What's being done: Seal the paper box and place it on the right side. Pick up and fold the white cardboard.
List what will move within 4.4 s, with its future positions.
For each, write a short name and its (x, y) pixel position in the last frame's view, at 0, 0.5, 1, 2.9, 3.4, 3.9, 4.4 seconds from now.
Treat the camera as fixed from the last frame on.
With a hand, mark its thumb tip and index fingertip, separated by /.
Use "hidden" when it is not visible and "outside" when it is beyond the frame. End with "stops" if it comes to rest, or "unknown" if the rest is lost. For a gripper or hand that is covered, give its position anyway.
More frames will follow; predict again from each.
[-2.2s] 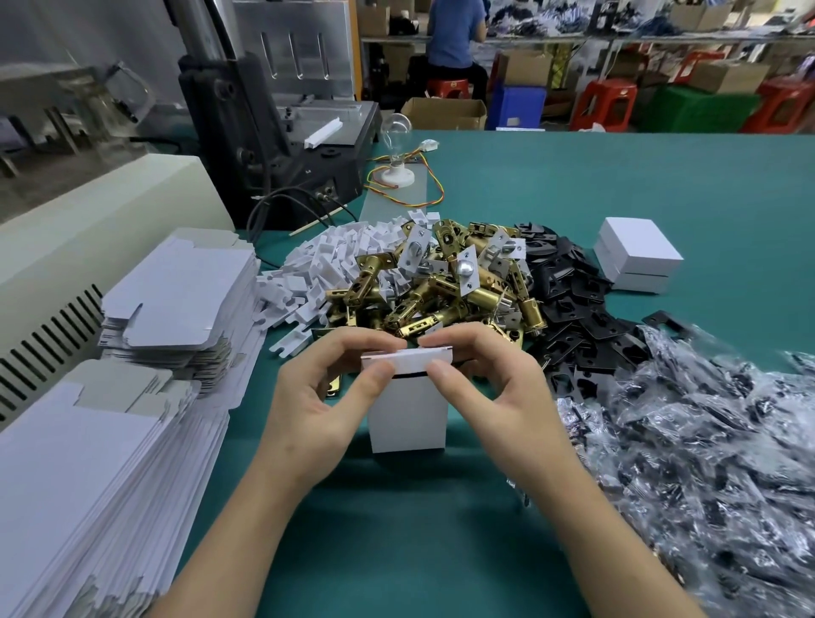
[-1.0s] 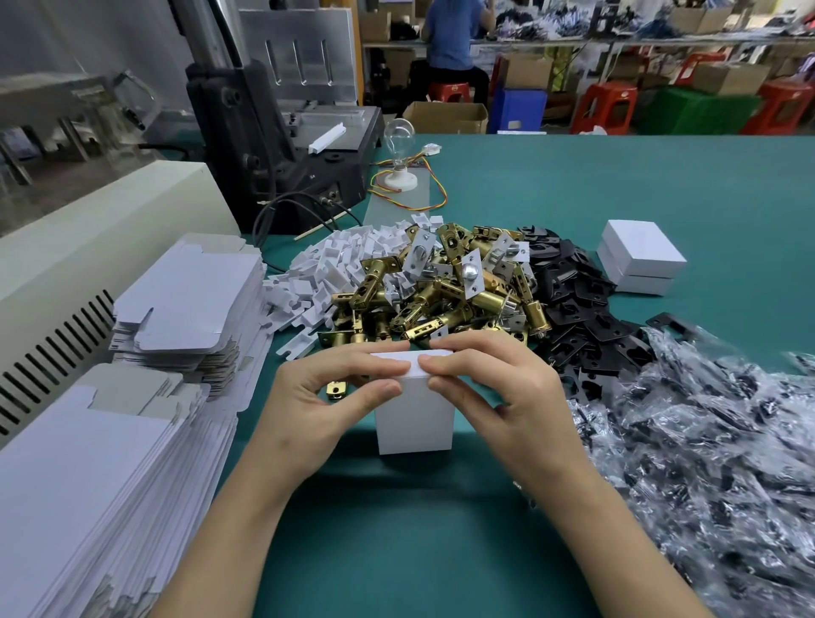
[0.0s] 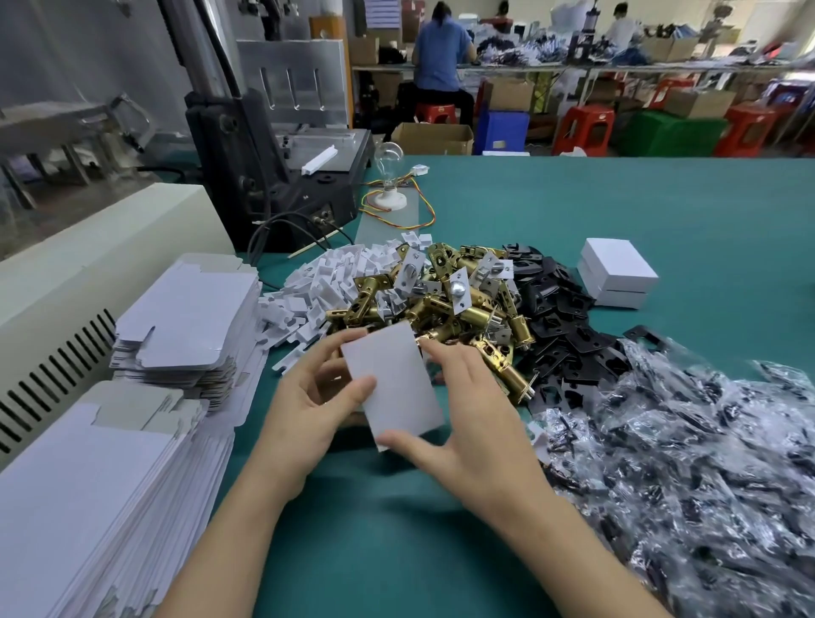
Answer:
white paper box: (393, 384) (483, 260) (617, 246) (627, 249) stops
white folding cardboard box: (191, 303) (191, 303) (191, 303) (175, 305) (174, 307) (202, 223) (413, 368)
left hand: (381, 378)/(366, 332) (350, 356)/(359, 312) (371, 363)/(395, 332) unknown
right hand: (378, 436)/(419, 340) (483, 293)/(529, 234) (615, 249)/(659, 238) (226, 328)/(185, 330) (199, 329)/(208, 337) (255, 198)/(251, 202) (461, 257)/(450, 265)

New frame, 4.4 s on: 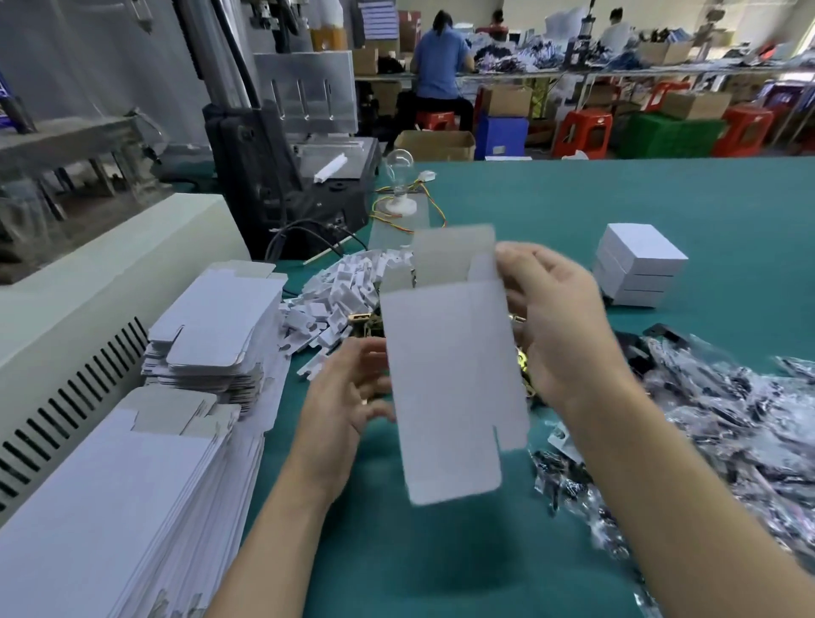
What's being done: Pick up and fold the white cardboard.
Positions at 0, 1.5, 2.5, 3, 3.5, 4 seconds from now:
white folding cardboard box: (451, 367) (438, 427) (453, 394) (448, 385) (464, 383) (472, 407)
left hand: (362, 337)/(395, 343) (461, 470)/(462, 407) (430, 380)/(429, 363) (415, 374)/(418, 358) (427, 380)/(397, 305) (431, 383)/(425, 348)
right hand: (492, 257)/(482, 265) (440, 390)/(477, 385) (470, 360)/(453, 359) (467, 363)/(455, 355) (472, 348)/(476, 302) (472, 351)/(462, 337)

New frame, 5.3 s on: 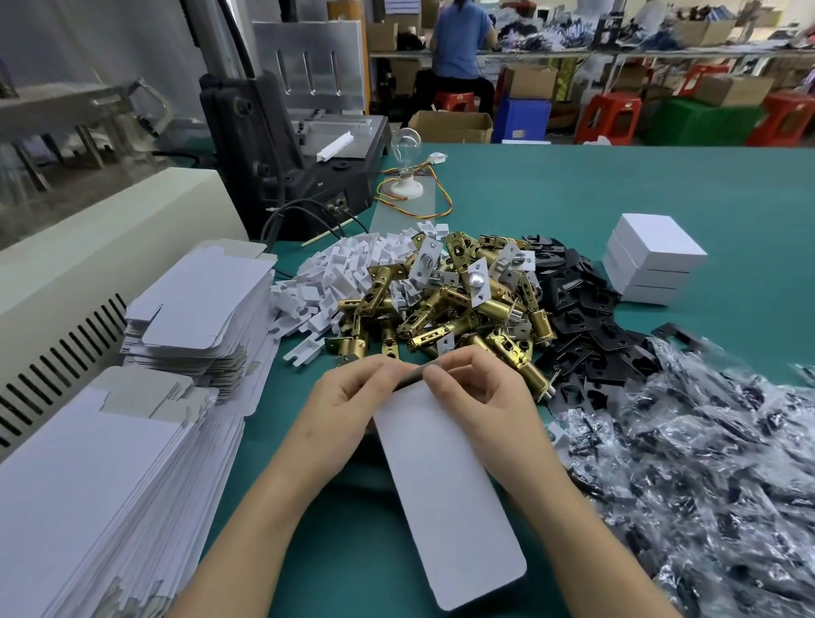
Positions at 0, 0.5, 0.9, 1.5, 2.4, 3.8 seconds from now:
white folding cardboard box: (442, 484) (439, 485) (452, 487) (422, 450) (436, 410) (412, 435)
left hand: (398, 357)/(429, 368) (399, 374)/(417, 366) (412, 378)/(431, 369) (429, 384)/(417, 339) (469, 449)/(436, 343) (393, 348)/(425, 349)
right hand: (426, 371)/(428, 373) (430, 373)/(424, 372) (441, 377)/(437, 380) (470, 359)/(473, 367) (460, 362)/(457, 363) (470, 356)/(449, 350)

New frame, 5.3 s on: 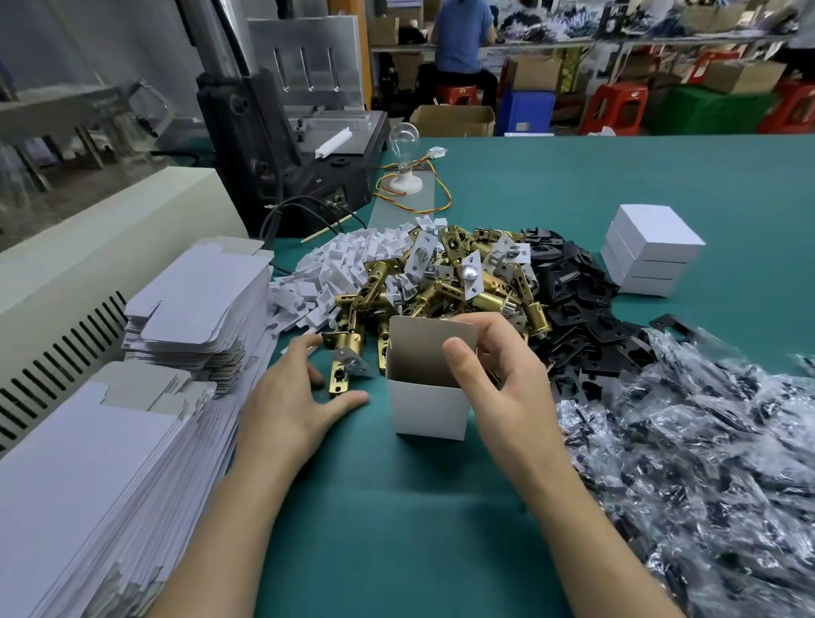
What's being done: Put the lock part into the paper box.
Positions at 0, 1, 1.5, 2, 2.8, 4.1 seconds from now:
brass door latch: (343, 358) (304, 300) (426, 337) (429, 339) hidden hidden
brass door latch: hidden (389, 401) (389, 401) (389, 401) (389, 401) (388, 293)
left hand: (367, 391)/(320, 336) (282, 251)/(268, 221) (423, 263)/(411, 245) (433, 275)/(417, 262) (370, 299)/(379, 295) (400, 311)/(392, 262)
right hand: (450, 339)/(441, 338) (468, 327)/(424, 347) (388, 413)/(404, 362) (390, 408)/(414, 363) (401, 404)/(416, 349) (405, 405)/(418, 353)

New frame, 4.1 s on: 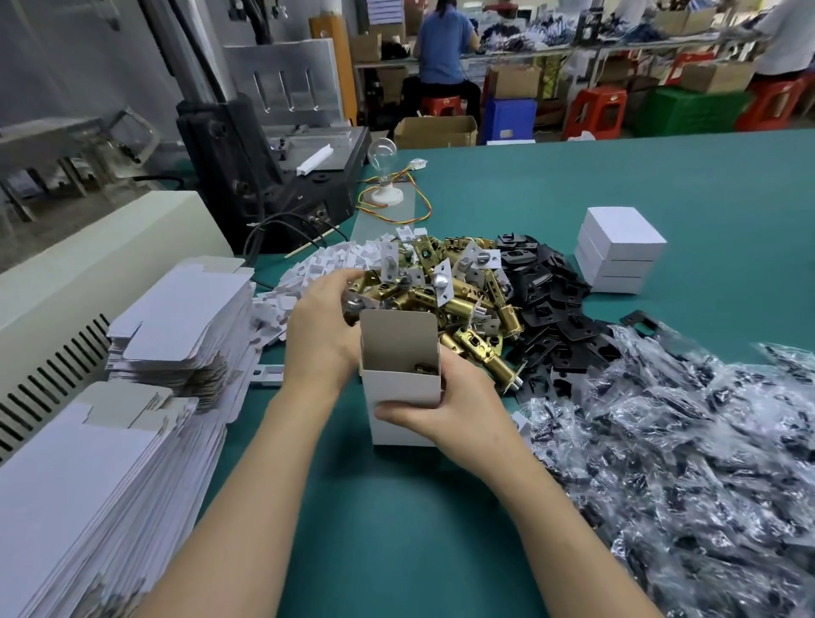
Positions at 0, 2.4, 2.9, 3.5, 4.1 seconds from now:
white folding cardboard box: (401, 386) (401, 392) (399, 402) (399, 396) (404, 393)
brass door latch: (358, 303) (336, 312) stops
left hand: (375, 320)/(366, 274) (428, 416)/(412, 377) (423, 409)/(405, 381) (423, 413)/(408, 372) (418, 415)/(406, 376)
right hand: (379, 410)/(390, 360) (287, 269)/(312, 251) (376, 354)/(367, 356) (523, 376)/(531, 374) (542, 370)/(565, 353)

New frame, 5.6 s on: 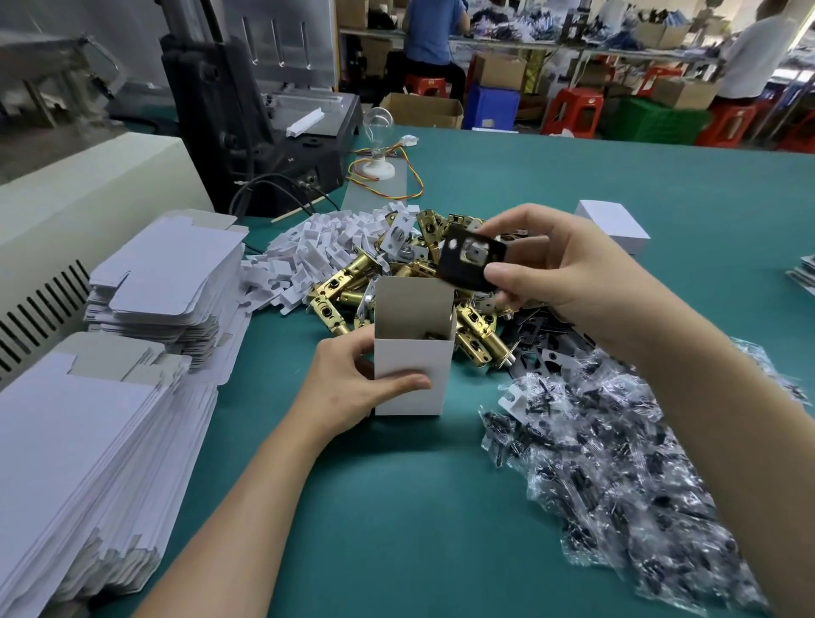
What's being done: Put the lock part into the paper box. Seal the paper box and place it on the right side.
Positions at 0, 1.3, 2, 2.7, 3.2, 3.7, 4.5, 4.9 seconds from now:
small clear bag of screws: (499, 436) (495, 434) (491, 349) hidden hidden hidden hidden hidden
left hand: (434, 375)/(418, 338) (428, 383)/(417, 345) (430, 384)/(424, 348) (346, 292)/(395, 324) (389, 321)/(399, 297) (394, 322)/(408, 303) (394, 338)/(410, 328) (388, 326)/(408, 311)
right hand: (487, 274)/(477, 244) (497, 450)/(469, 398) (481, 342)/(496, 334) (438, 283)/(440, 267) (418, 331)/(402, 302) (441, 341)/(442, 319) (448, 299)/(410, 318) (431, 318)/(410, 316)

